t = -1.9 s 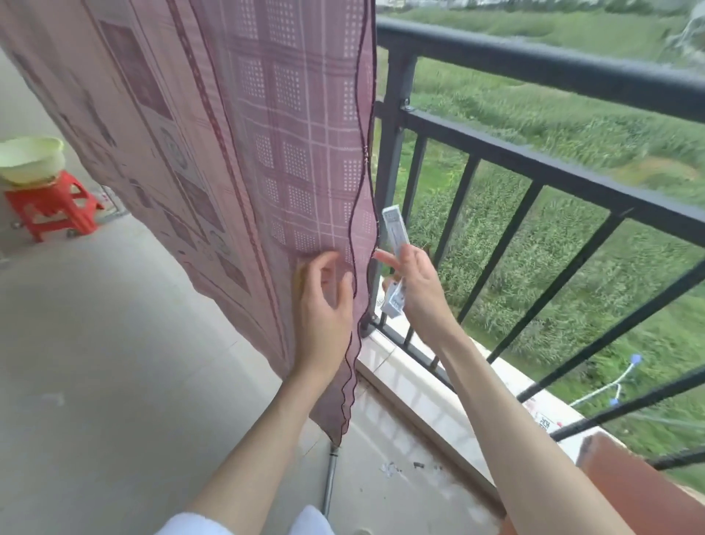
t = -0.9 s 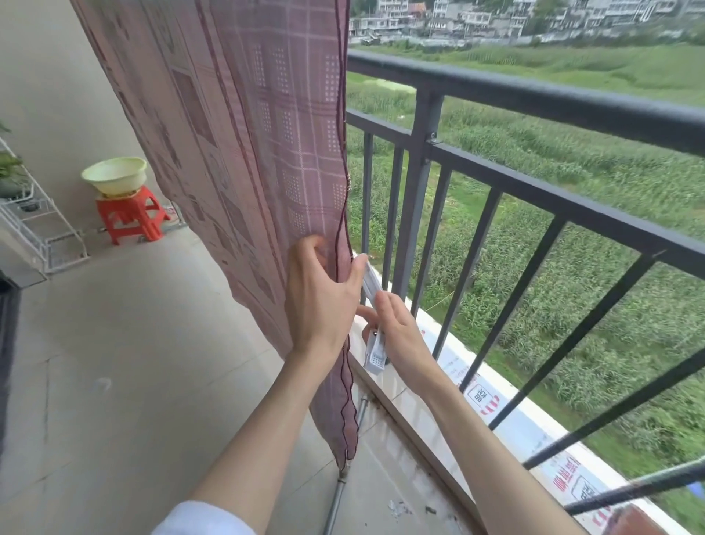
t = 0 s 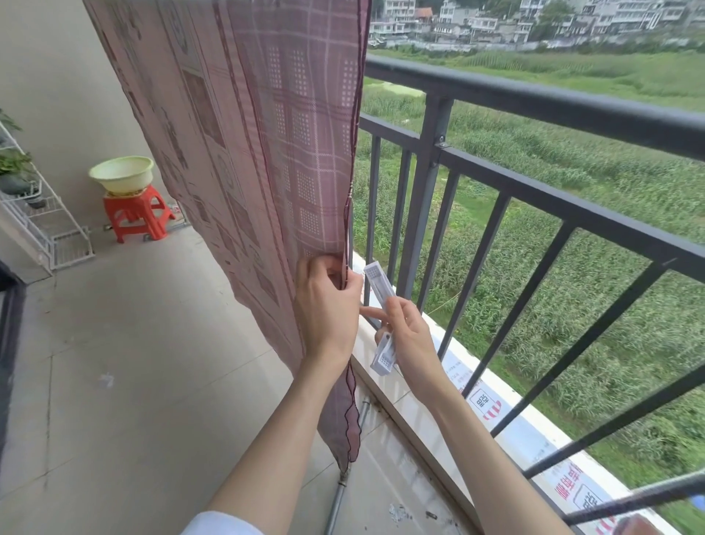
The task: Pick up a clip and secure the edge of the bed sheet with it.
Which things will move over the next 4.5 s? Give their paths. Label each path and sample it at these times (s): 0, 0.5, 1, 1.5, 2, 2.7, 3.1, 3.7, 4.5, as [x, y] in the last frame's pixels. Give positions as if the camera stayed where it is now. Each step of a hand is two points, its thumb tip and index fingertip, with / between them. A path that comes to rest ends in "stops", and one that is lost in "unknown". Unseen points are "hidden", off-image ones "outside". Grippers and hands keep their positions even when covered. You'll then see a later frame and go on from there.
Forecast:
gray plastic clip: [379, 285] [386, 327] [369, 315] [370, 307] stops
gray plastic clip: [384, 354] [410, 395] [393, 378] [394, 400] [379, 435] [363, 448] [354, 454] [351, 452] [356, 442]
pink patterned bed sheet: [260, 165] [256, 179] [260, 182] [270, 195] [270, 195] [312, 303] [306, 324] [286, 332] [262, 335]
left hand: [348, 268]/[347, 270] [357, 272]/[343, 281] [366, 275]/[353, 284] [330, 298]/[337, 296] [335, 411]/[339, 395] [348, 394]/[332, 405] [341, 403]/[332, 415] [342, 421]/[331, 428] [344, 422]/[334, 419]
right hand: [388, 292]/[375, 305] [389, 342]/[394, 344] [373, 328]/[391, 344] [375, 351]/[395, 316] [360, 404]/[360, 387] [363, 433]/[355, 439] [359, 448]/[351, 452] [357, 452]/[346, 449] [359, 445]/[352, 447]

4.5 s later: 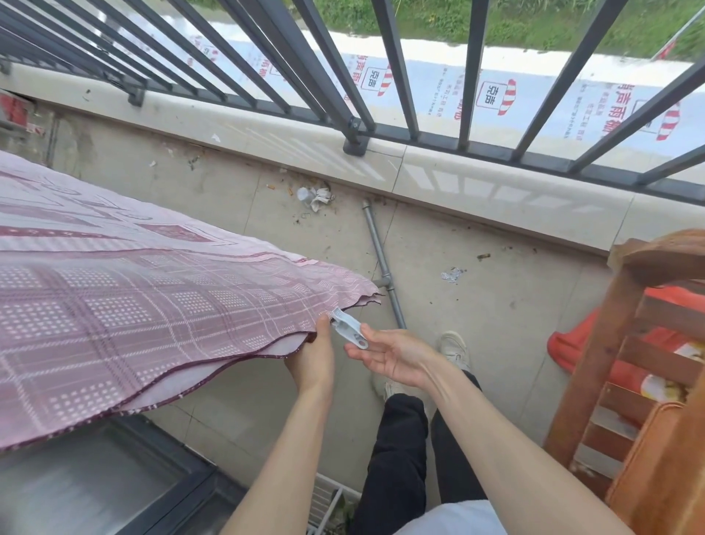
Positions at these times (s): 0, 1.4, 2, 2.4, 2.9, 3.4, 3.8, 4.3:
gray plastic clip: [349, 329] [343, 312] [343, 312] [343, 312] hidden hidden hidden hidden
gray plastic clip: hidden hidden outside outside [82, 501] outside outside outside
pink patterned bed sheet: [143, 298] outside stops
left hand: [321, 316]/[312, 314] outside outside outside outside outside outside outside
right hand: [356, 328]/[348, 337] outside outside outside [77, 497]/[73, 496] outside outside outside

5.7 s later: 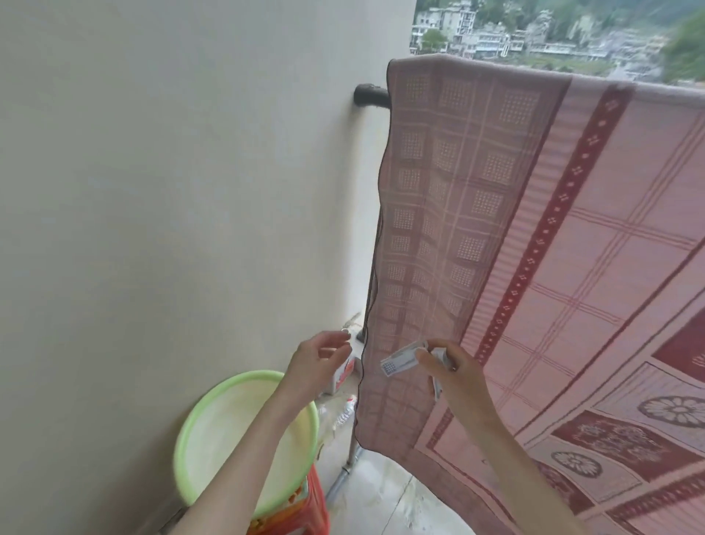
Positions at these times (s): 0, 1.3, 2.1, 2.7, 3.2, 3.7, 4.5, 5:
gray plastic clip: [403, 359] [368, 323] [358, 315] [363, 286] [349, 281] [356, 279] [358, 260] [358, 260]
gray plastic clip: [441, 366] [376, 308] [371, 311] [345, 308] [328, 304] [328, 301] [346, 366] [358, 369]
pink patterned bed sheet: [545, 281] [558, 287] [552, 293] [536, 289] [538, 292] [530, 289] [490, 301] [470, 349]
left hand: [349, 346]/[354, 337] [383, 277]/[387, 261] [381, 249]/[381, 243] [362, 247]/[361, 246] [366, 249]/[367, 251] [365, 250]/[362, 253] [335, 331]/[347, 326] [362, 348]/[365, 347]
right hand: [416, 352]/[415, 349] [365, 310]/[375, 287] [361, 315]/[363, 306] [351, 289]/[351, 286] [329, 288]/[325, 289] [337, 286]/[329, 282] [349, 356]/[347, 355] [356, 369]/[355, 362]

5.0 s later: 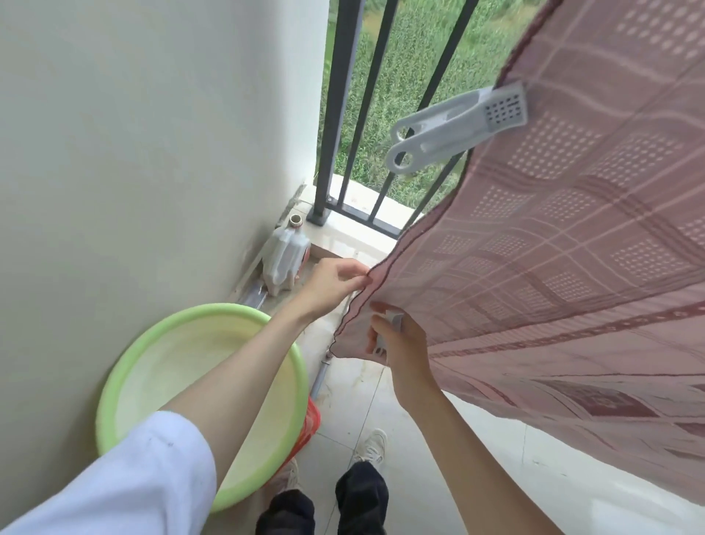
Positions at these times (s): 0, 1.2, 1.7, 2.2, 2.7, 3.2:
gray plastic clip: [387, 332] [361, 333] [356, 325] [351, 312] [355, 307] [362, 310]
pink patterned bed sheet: [562, 265] [534, 273] [538, 266] [531, 266] [540, 263] [617, 255]
left hand: [370, 281]/[378, 280] [369, 279]/[371, 274] [369, 284]/[376, 282] [372, 285]/[364, 285] [368, 282]/[361, 285] [378, 363]/[377, 329]
right hand: [372, 320]/[367, 308] [360, 334]/[351, 331] [346, 334]/[340, 331] [345, 324]/[331, 320] [348, 315]/[336, 316] [443, 388]/[451, 360]

